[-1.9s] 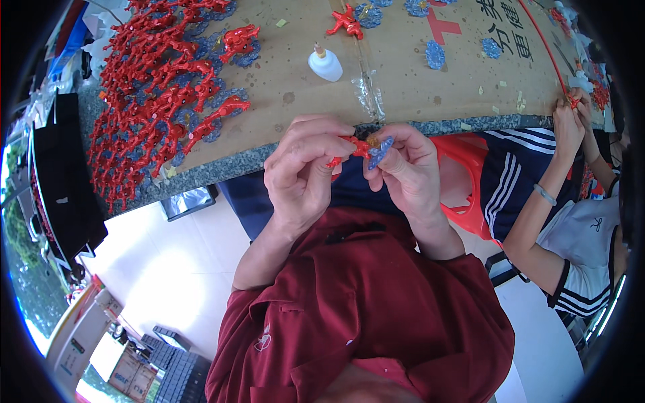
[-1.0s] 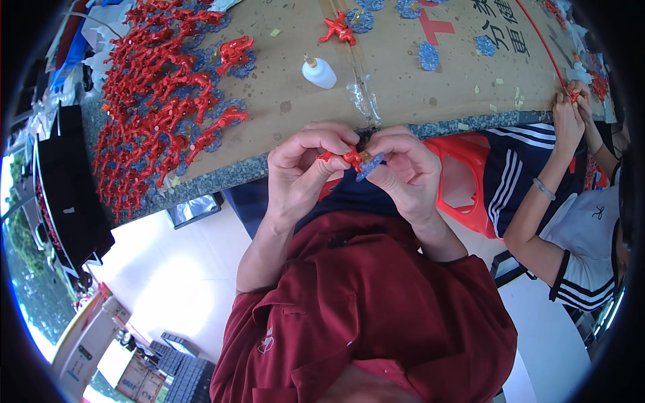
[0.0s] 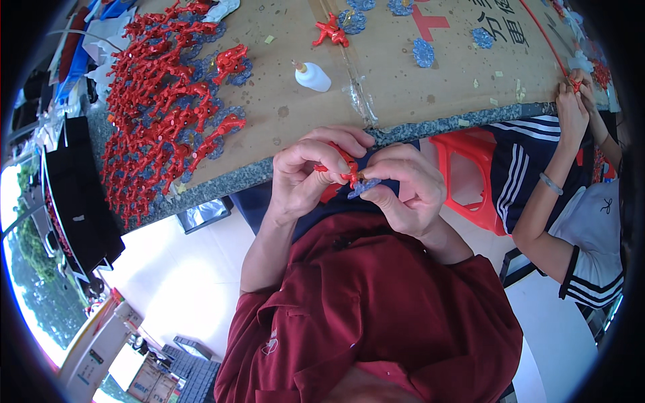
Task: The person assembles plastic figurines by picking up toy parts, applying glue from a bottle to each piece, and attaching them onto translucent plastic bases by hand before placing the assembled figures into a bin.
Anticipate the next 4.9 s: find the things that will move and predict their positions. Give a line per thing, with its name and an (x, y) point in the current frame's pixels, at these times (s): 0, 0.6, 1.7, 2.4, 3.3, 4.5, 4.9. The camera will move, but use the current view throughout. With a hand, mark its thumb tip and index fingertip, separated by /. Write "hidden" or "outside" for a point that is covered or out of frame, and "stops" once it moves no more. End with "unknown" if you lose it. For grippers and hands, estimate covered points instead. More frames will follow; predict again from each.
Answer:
red plastic figurine: (342, 171) (344, 172) (349, 166) (338, 174) (324, 197) (248, 136) (242, 89)
translucent blue plastic base: (364, 187) (363, 190) (371, 175) (359, 181) (341, 201) (268, 118) (258, 107)
white glue bottle: (311, 77) (311, 77) (311, 77) (311, 77) (311, 77) (311, 77) (328, 80)
left hand: (346, 179)/(345, 172) (342, 177)/(342, 171) (353, 169)/(349, 159) (343, 179)/(338, 168) (323, 194)/(316, 182) (262, 139)/(246, 121) (255, 100)/(238, 83)
right hand: (361, 189)/(367, 169) (359, 196)/(366, 177) (365, 182)/(369, 161) (357, 187)/(358, 166) (340, 207)/(341, 186) (343, 105)/(353, 58) (328, 91)/(326, 63)

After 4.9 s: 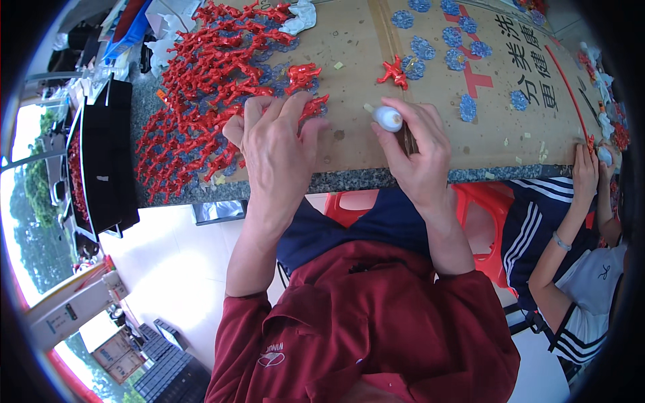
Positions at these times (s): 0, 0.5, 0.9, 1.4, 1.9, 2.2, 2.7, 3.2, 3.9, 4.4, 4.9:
translucent blue plastic base: (326, 127) (315, 116) stops
white glue bottle: (388, 119) (393, 127) (392, 124) (393, 125) (392, 127) (391, 124) (393, 127) (435, 133) (425, 150) (426, 174) (421, 187)
red plastic figurine: (393, 72) (393, 72) (393, 72) (393, 72) (393, 72) (393, 72) (393, 72) (389, 78) (374, 171) (369, 165) (350, 154)
red figurine on blue base: (301, 73) (301, 73) (299, 69) (296, 65) (294, 61) (279, 43) (270, 52) (277, 56) stops
left hand: (318, 119)/(306, 100) (279, 72)/(305, 68) (290, 77)/(306, 73) (281, 82)/(311, 72) (280, 66)/(302, 51) (285, 52)/(287, 40) (280, 51)/(279, 43) (394, 87)/(379, 68) (381, 180)/(377, 163) (360, 171)/(364, 150) (333, 149)/(356, 136)
right hand: (383, 127)/(387, 102) (384, 135)/(395, 113) (384, 134)/(392, 111) (384, 134)/(392, 111) (382, 134)/(392, 113) (383, 132)/(391, 110) (384, 134)/(395, 114) (411, 131)/(430, 111) (397, 158)/(405, 135) (394, 178)/(411, 150) (403, 192)/(422, 160)

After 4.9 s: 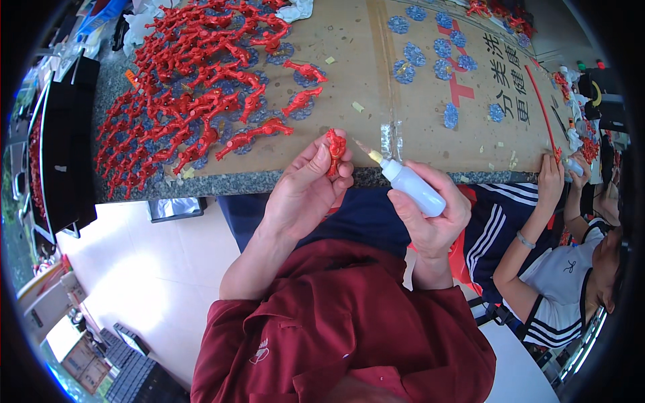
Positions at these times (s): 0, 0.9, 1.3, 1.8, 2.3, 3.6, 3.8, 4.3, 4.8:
white glue bottle: (413, 187) (405, 190) (418, 185) (365, 100) stops
red plastic figurine: (335, 151) (334, 152) (333, 152) (327, 167) (332, 169) (367, 177) (366, 178) (362, 184) (363, 195)
translucent blue plastic base: (403, 72) (403, 72) (403, 72) (403, 72) (403, 83) (392, 190) (388, 192) (382, 199) (379, 211)
left hand: (319, 145)/(341, 133) (318, 145)/(340, 134) (319, 148)/(341, 135) (318, 170)/(330, 156) (324, 173)/(334, 155) (362, 180)/(364, 160) (360, 180)/(362, 163) (361, 186)/(361, 168) (364, 198)/(367, 189)
right hand: (391, 192)/(411, 161) (383, 197)/(403, 166) (394, 195)/(412, 163) (361, 114)/(374, 91) (416, 87)/(408, 73) (396, 193)/(398, 176) (391, 192)/(394, 178) (378, 203)/(387, 188) (377, 216)/(388, 201)

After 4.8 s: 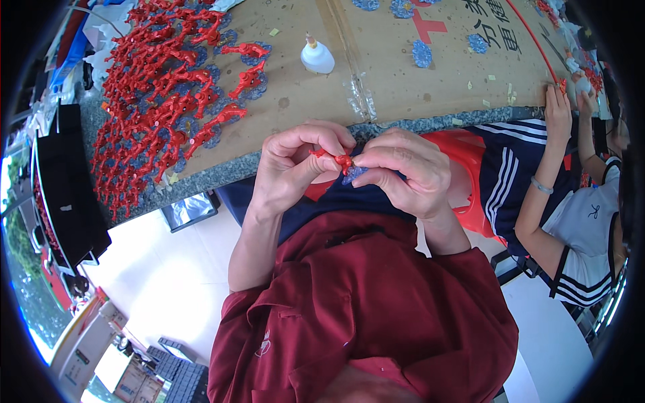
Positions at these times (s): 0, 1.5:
red plastic figurine: (337, 160) (294, 154)
translucent blue plastic base: (354, 174) (330, 156)
left hand: (337, 163)/(338, 152) (297, 160)/(295, 143)
right hand: (356, 180)/(360, 161) (331, 158)/(327, 138)

